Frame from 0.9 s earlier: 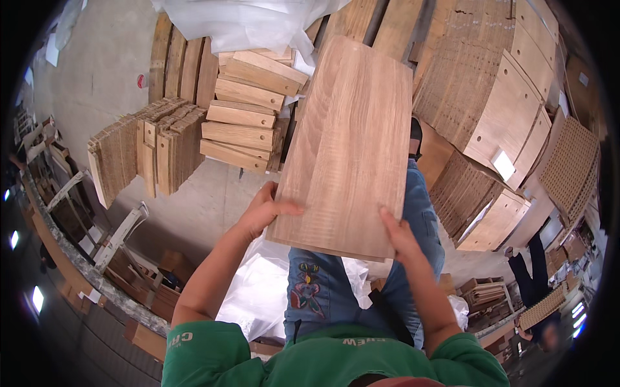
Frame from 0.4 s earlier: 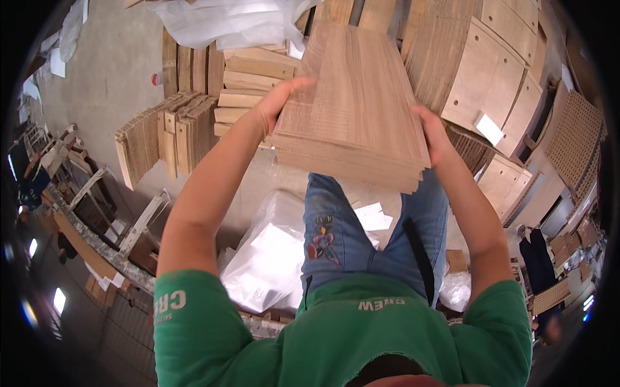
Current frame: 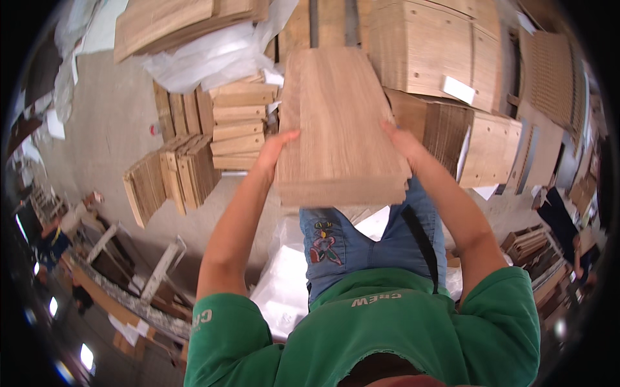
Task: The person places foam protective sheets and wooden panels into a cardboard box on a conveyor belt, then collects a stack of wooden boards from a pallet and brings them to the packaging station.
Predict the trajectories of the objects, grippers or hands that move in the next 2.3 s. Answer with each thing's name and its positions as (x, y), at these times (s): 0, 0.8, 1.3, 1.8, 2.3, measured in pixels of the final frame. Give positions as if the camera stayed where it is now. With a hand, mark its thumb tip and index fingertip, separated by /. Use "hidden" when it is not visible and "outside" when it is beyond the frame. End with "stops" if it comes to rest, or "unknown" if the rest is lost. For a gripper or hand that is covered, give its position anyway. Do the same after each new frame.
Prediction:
stack of wooden boards: (339, 126) (334, 269) (413, 268) (461, 265) (492, 264)
left hand: (298, 133)/(305, 135) (308, 271)/(312, 265) (418, 263)/(410, 258) (477, 254)/(470, 254) (508, 256)/(503, 256)
right hand: (382, 120)/(376, 133) (359, 262)/(347, 261) (418, 272)/(408, 268) (450, 277)/(445, 272) (479, 274)/(477, 270)

